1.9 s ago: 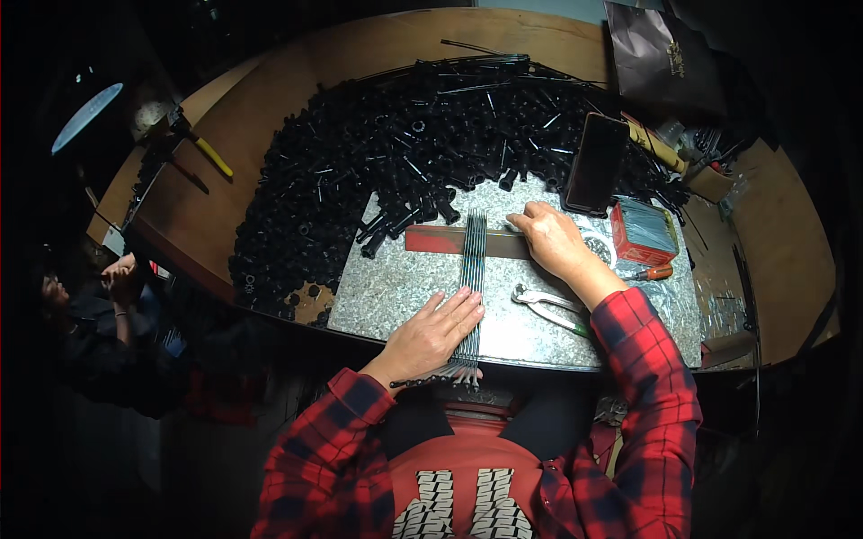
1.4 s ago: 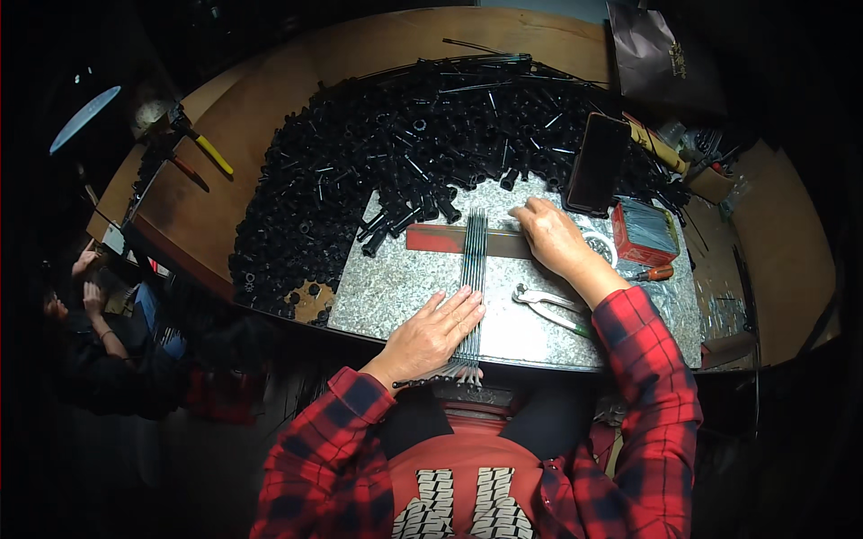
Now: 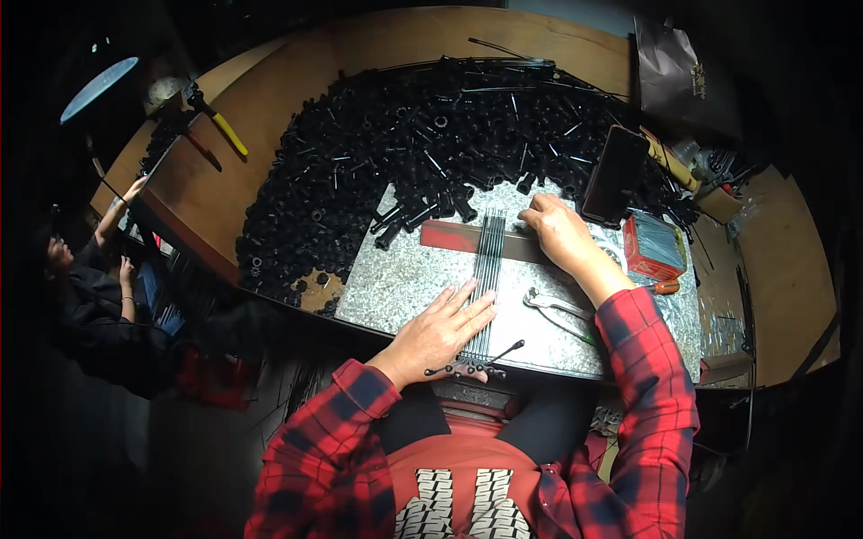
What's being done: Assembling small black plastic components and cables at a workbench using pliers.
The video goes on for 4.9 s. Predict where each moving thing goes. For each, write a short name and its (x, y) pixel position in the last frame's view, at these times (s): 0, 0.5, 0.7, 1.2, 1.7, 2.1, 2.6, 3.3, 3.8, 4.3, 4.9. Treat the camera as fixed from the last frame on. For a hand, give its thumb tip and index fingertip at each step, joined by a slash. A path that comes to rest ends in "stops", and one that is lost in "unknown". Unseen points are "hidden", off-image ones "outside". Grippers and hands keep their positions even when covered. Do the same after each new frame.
thin metal wire: hidden hidden hidden (660, 224) (619, 202) (524, 219) stops
right hand: (535, 224)/(529, 220) (523, 224)/(513, 215) (526, 220)/(523, 210) (664, 243)/(659, 241) (640, 225)/(635, 217) (551, 231)/(539, 221) (555, 234)/(542, 222) (553, 232)/(539, 221) (550, 231)/(540, 223) (548, 231)/(538, 222) (548, 226)/(534, 217)

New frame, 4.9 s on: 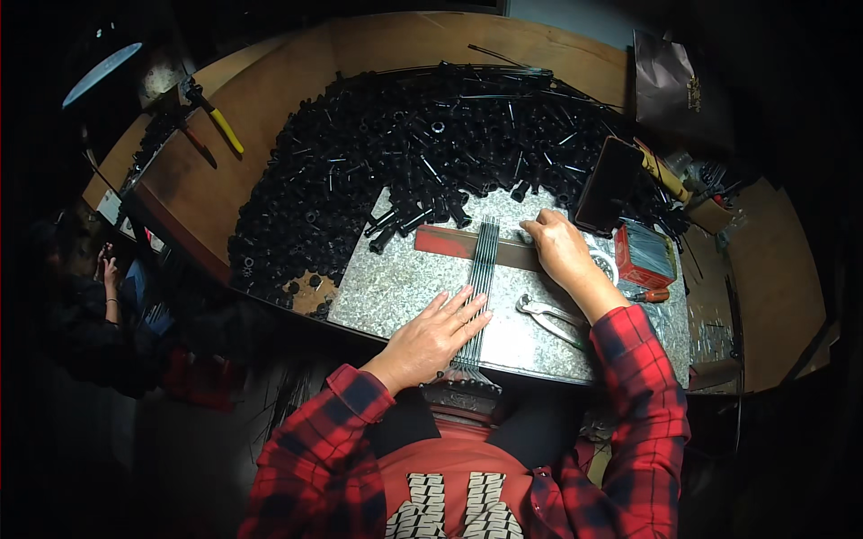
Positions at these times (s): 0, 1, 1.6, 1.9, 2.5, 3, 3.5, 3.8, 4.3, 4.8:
bundle of black umbrella ribs: (477, 305) (476, 304) (476, 305) (476, 306) (476, 306) (458, 324) (455, 324) (445, 325) (437, 330) (436, 330)
thin metal wire: (515, 228) (511, 225) (502, 223) (492, 224) hidden hidden hidden hidden hidden hidden
thin metal wire: hidden hidden hidden hidden (649, 247) (635, 249) (529, 346) (529, 342) (536, 352) (535, 353)
left hand: (457, 339)/(486, 313) (459, 343)/(486, 313) (456, 340)/(487, 313) (460, 352)/(488, 312) (467, 346)/(490, 313) (513, 384)/(529, 341) (511, 379)/(514, 356) (507, 370)/(510, 351) (513, 374)/(513, 357) (513, 376)/(513, 359)
right hand: (540, 234)/(526, 224) (536, 234)/(522, 223) (527, 229)/(513, 218) (527, 231)/(500, 214) (653, 251)/(653, 249) (641, 251)/(645, 249) (570, 363)/(539, 350) (571, 364)/(539, 341) (570, 371)/(549, 356) (572, 362)/(548, 353)

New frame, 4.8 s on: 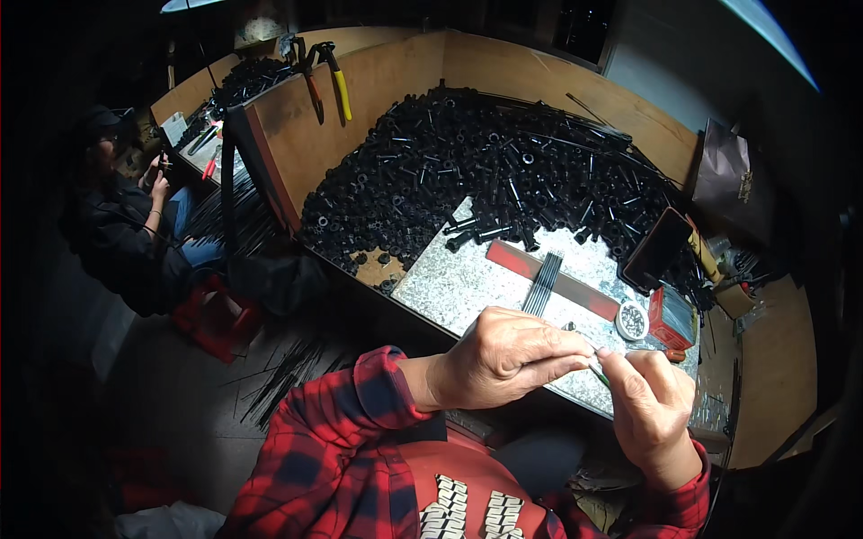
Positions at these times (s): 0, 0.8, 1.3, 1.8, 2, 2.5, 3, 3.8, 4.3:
bundle of black umbrella ribs: (531, 313) (539, 330) (543, 334) (547, 338) (544, 335) (543, 342) (540, 346) (558, 375) (557, 327)
left hand: (582, 363)/(588, 347) (565, 376)/(580, 344) unknown

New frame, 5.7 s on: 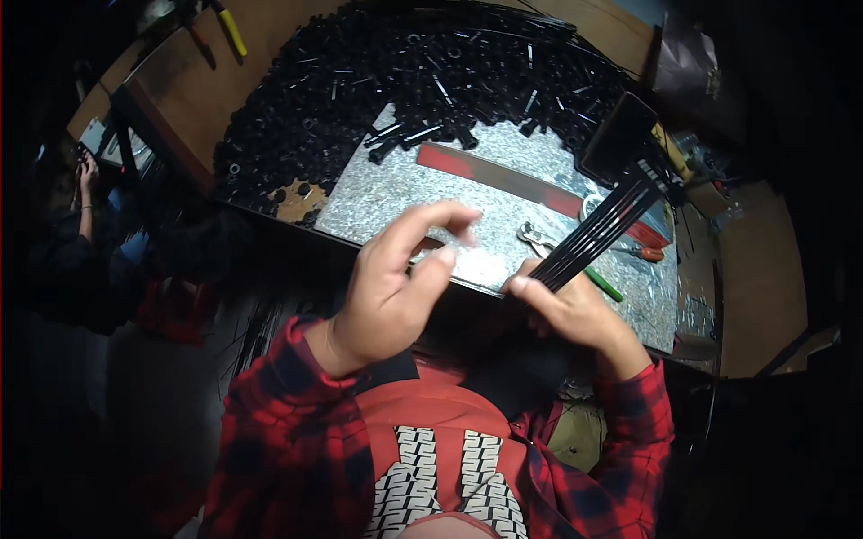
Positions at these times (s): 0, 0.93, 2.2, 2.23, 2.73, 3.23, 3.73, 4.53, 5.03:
bundle of black umbrella ribs: (573, 256) (503, 335) (485, 325) (484, 327) (478, 326) (475, 328) (474, 327) (474, 325) (465, 325)
black plastic tube runner: hidden hidden (466, 184) (465, 185) (456, 209) (465, 218) (474, 223) stops
left hand: (442, 254)/(468, 211) (510, 250)/(520, 173) (463, 184)/(470, 172) (465, 184)/(472, 170) (452, 201)/(464, 183) (456, 216)/(471, 194) (467, 220)/(480, 200) (459, 236)/(478, 221) (471, 252)/(482, 230)
right hand: (517, 280)/(511, 296) (488, 283)/(484, 276) (480, 276)/(475, 285) (479, 277)/(474, 285) (478, 272)/(467, 279) (479, 272)/(466, 280) (474, 272)/(463, 279) (469, 276)/(461, 267) (463, 281)/(465, 282)

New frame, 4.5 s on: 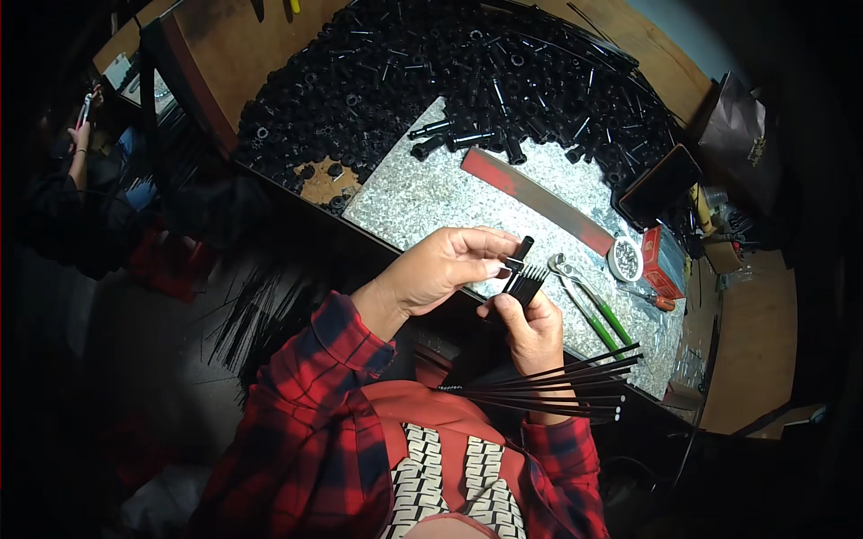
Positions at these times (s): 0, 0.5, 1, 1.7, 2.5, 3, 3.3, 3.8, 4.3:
bundle of black umbrella ribs: (494, 348) (487, 348) (489, 344) (458, 338) (458, 332) (460, 339) (458, 338) (461, 340) (490, 341)
black plastic tube runner: (520, 253) (519, 255) (519, 258) (472, 236) (469, 233) (475, 234) (470, 235) (472, 242) (523, 269)
left hand: (501, 259)/(520, 246) (509, 277)/(523, 257) (502, 282)/(513, 253) (463, 242)/(477, 251) (454, 236)/(471, 249) (467, 243)/(481, 245) (459, 251)/(474, 242) (469, 271)/(476, 258) (507, 274)/(540, 278)
right hand: (498, 298)/(491, 287) (493, 303)/(493, 303) (491, 302)/(487, 303) (473, 291)/(479, 314) (480, 292)/(476, 312) (493, 294)/(484, 315) (488, 295)/(481, 311) (489, 313)/(480, 314) (616, 243)/(616, 248)

